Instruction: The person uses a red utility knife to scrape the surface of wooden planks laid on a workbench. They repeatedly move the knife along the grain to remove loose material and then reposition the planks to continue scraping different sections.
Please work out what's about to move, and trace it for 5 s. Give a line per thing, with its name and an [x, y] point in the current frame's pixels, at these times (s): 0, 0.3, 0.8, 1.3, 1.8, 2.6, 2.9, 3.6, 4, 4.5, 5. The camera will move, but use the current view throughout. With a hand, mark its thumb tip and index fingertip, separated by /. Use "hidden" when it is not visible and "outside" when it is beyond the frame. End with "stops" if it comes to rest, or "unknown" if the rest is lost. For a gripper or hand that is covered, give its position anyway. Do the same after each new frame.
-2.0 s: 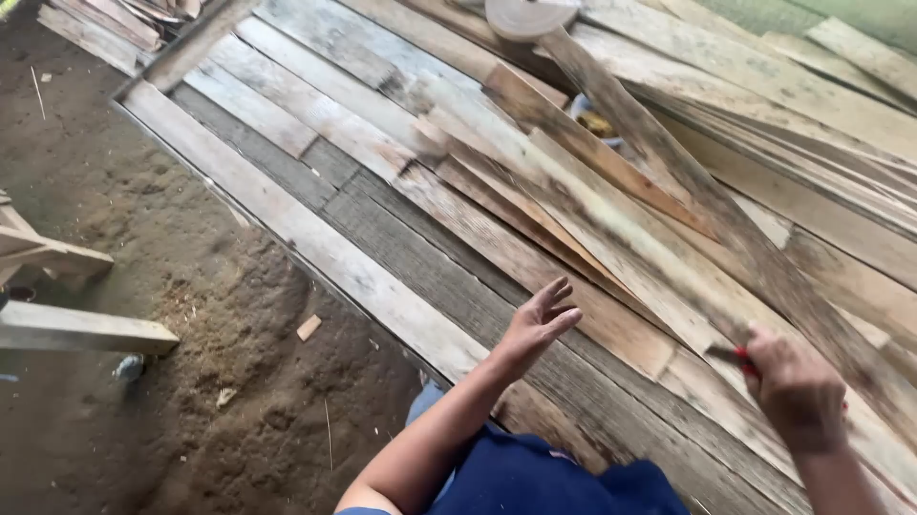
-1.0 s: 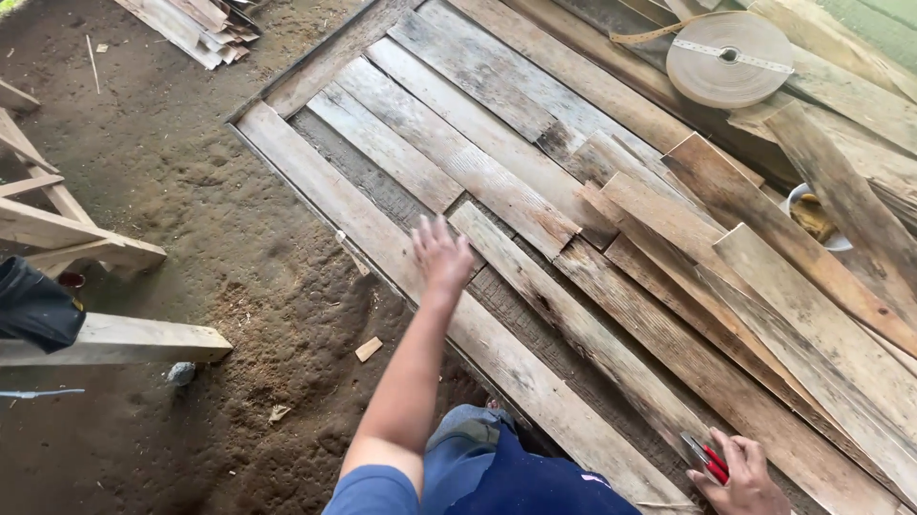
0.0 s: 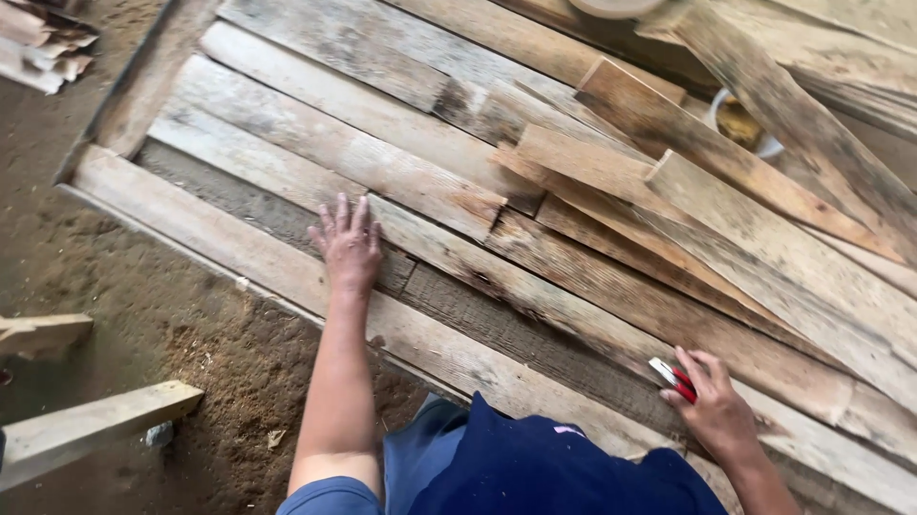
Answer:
red utility knife: [682, 383] [684, 392] [827, 470] [854, 486] [848, 485] outside outside [765, 439] [661, 402] [808, 385] [742, 440]
pale wood strip with dark knots: [602, 329] [616, 342] [589, 335] [580, 329] [577, 327] [611, 335] stops
whitish-gray wood strip: [788, 315] [788, 315] [788, 315] [788, 315] [788, 315] [838, 334] [897, 348] [568, 343] [505, 307] [628, 113] [602, 357]
left hand: [378, 223]/[365, 196] [377, 227]/[363, 199] [450, 266]/[430, 234] [503, 318]/[484, 275] [507, 321]/[487, 277] [696, 418]/[698, 381] [811, 434]/[779, 383] [520, 346]/[527, 332] [450, 311]/[440, 301] [633, 172]/[597, 59] [576, 367]/[610, 348]
right hand: [664, 394]/[679, 349] [666, 402]/[685, 356] [809, 471]/[838, 456] [832, 488]/[866, 472] [829, 489]/[858, 462] outside outside [755, 453]/[738, 419] [639, 410]/[638, 380] [762, 343]/[763, 334] [728, 448]/[728, 398]

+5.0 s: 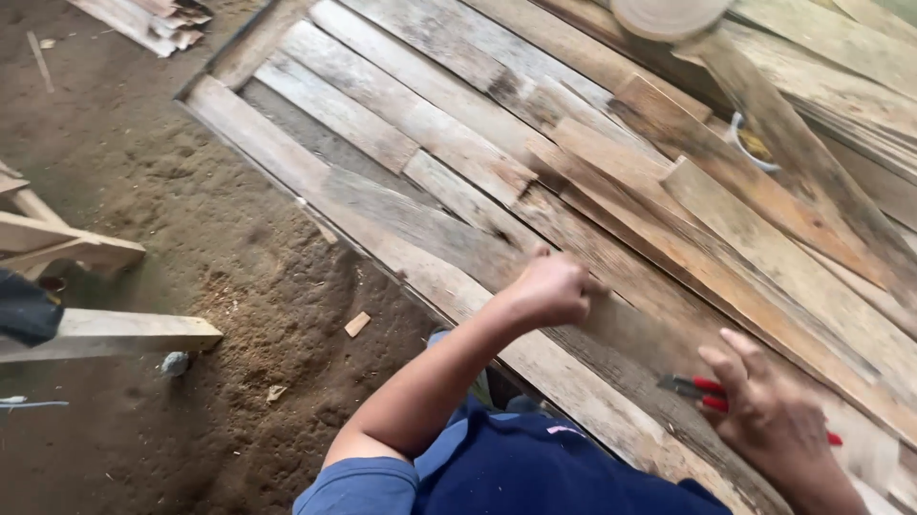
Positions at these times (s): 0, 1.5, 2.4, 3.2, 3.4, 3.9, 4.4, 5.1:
red utility knife: [716, 396] [463, 256] [489, 278] [540, 316] [570, 334] [568, 340] [665, 364] [863, 336]
whitish-gray wood strip: [602, 315] [418, 219] [413, 215] [393, 217] [389, 208] [381, 209] [377, 202] [377, 202]
yellowish speckled wood strip: [802, 286] [802, 286] [802, 286] [802, 286] [802, 286] [802, 286] [802, 286] [884, 333]
left hand: [576, 300]/[609, 295] [328, 152]/[307, 132] [333, 149]/[315, 123] [341, 157]/[316, 129] [365, 165]/[361, 133] [422, 222]/[415, 185] [431, 226]/[431, 192] [648, 379]/[669, 350]
right hand: [703, 408]/[709, 354] [458, 266]/[460, 224] [476, 284]/[492, 251] [524, 322]/[544, 294] [552, 334]/[575, 316] [550, 341]/[576, 324] [650, 346]/[660, 362] [850, 348]/[874, 307]

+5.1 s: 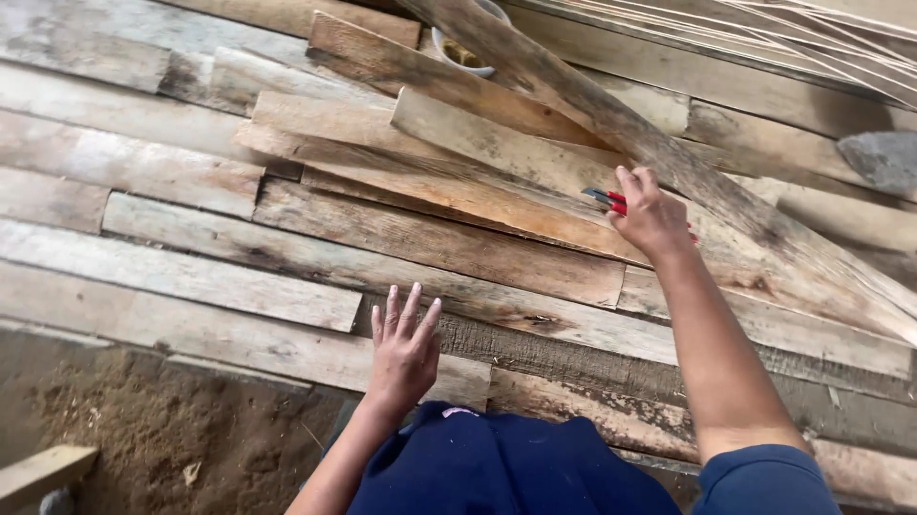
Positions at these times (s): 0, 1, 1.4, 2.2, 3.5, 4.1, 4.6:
red utility knife: [618, 203] [608, 327] [609, 380] [594, 374] [623, 387] [653, 393] [688, 364]
yellowish speckled wood strip: [630, 193] [538, 319] [588, 399] [607, 382] [687, 389] [690, 389] [695, 391]
left hand: [439, 337]/[441, 304] [331, 342]/[330, 312] [327, 344]/[337, 316] [375, 332]/[365, 308] [398, 337]/[378, 300] [439, 341]/[421, 302] [498, 367]/[477, 325]
right hand: [612, 217]/[618, 172] [593, 343]/[592, 279] [596, 399]/[596, 345] [586, 392]/[583, 340] [616, 392]/[626, 358] [649, 396]/[656, 378] [678, 365]/[682, 373]

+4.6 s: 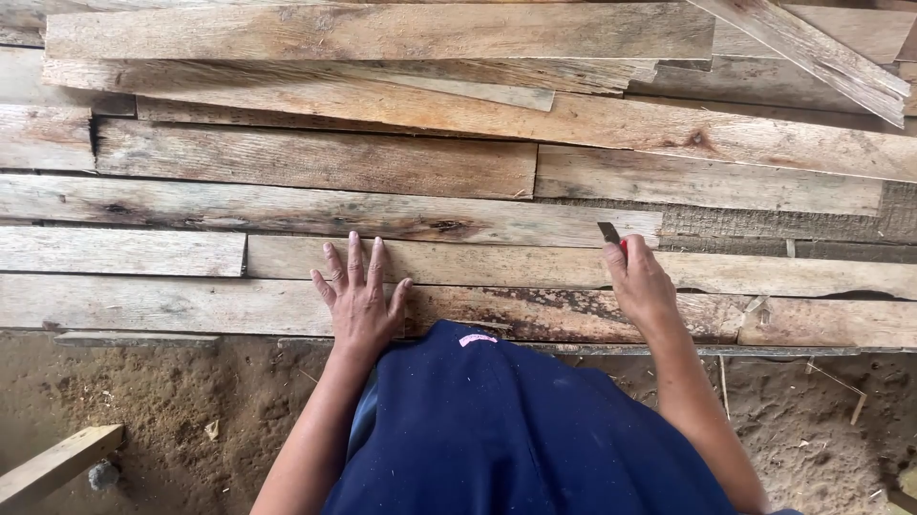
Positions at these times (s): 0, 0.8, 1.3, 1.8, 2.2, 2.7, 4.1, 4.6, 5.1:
red utility knife: [619, 243] [559, 282] [487, 298] [484, 299] [537, 292] [702, 279] [813, 308] [763, 271] [730, 144]
yellowish speckled wood strip: [587, 267] [546, 269] [511, 279] [492, 274] [533, 271] [585, 269] [622, 268] [631, 270] [616, 271]
left hand: [409, 283]/[379, 242] [292, 274]/[241, 256] [292, 276]/[241, 259] [291, 275]/[242, 253] [289, 277]/[242, 247] [523, 283]/[502, 237] [575, 275]/[550, 233] [575, 275]/[549, 233] [583, 254]/[574, 204]
right hand: [605, 245]/[617, 254] [547, 284]/[561, 280] [407, 287]/[417, 275] [405, 284]/[415, 274] [525, 297]/[535, 281] [690, 289]/[698, 265] [796, 327]/[788, 319] [741, 291]/[745, 256] [718, 154]/[722, 131]

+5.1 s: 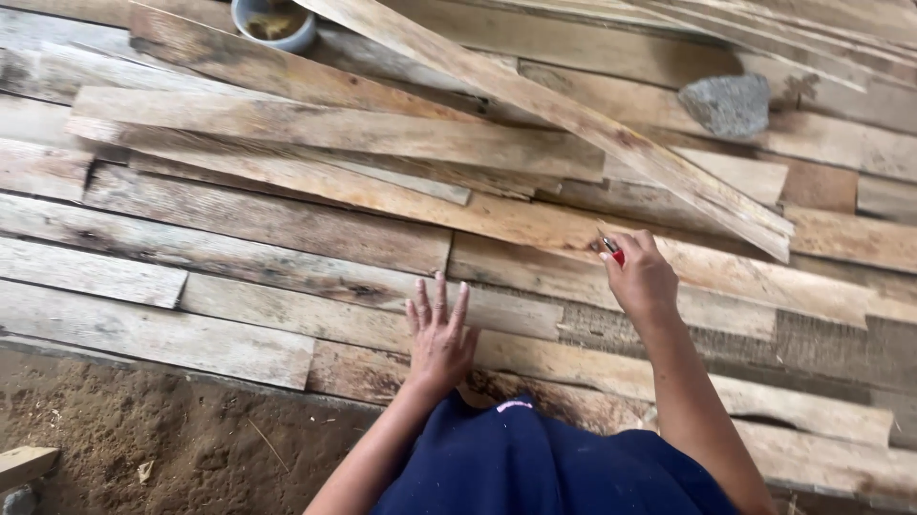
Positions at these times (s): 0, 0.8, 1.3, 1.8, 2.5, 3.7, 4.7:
red utility knife: [616, 253] [575, 175] [723, 320] [810, 376] [852, 390] [844, 365] [800, 374]
smooth tan wood strip: [344, 129] [312, 116] [399, 216] [748, 351] [799, 377] [824, 370] [830, 374]
left hand: [476, 332]/[467, 285] [445, 209]/[429, 187] [469, 239]/[470, 245] [670, 360]/[664, 353] [551, 340]/[549, 313] [573, 333]/[572, 314] [560, 348]/[585, 312]
right hand: [605, 260]/[611, 241] [564, 196]/[561, 137] [684, 337]/[702, 272] [791, 395]/[796, 334] [839, 403]/[841, 352] [825, 365]/[821, 350] [781, 369]/[788, 349]

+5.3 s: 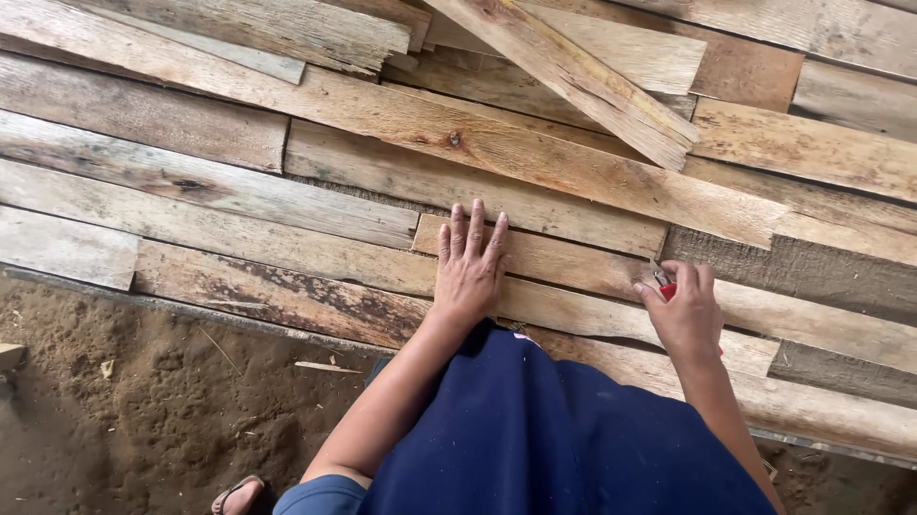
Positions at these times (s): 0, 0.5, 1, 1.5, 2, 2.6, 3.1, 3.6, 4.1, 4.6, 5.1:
red utility knife: [666, 289] [675, 284] [684, 228] [691, 212] [696, 189] [645, 268] [603, 221] [593, 206] [618, 221] [594, 206] [593, 136]
smooth tan wood strip: [673, 286] [682, 288] [693, 290] [689, 291] [689, 291] [690, 290] [693, 290] [697, 285] [676, 287] [704, 299] [707, 302]
long orange-tan wood strip with a knot: [372, 112] [372, 112] [372, 112] [374, 105] [385, 87] stops
right hand: [638, 289]/[666, 267] [646, 279]/[668, 263] [671, 232]/[685, 205] [680, 214]/[695, 172] [694, 188]/[697, 168] [631, 272]/[642, 264] [602, 232]/[604, 201] [597, 231]/[602, 237] [573, 274]/[580, 259] [604, 228]/[609, 200] [590, 163]/[600, 129]

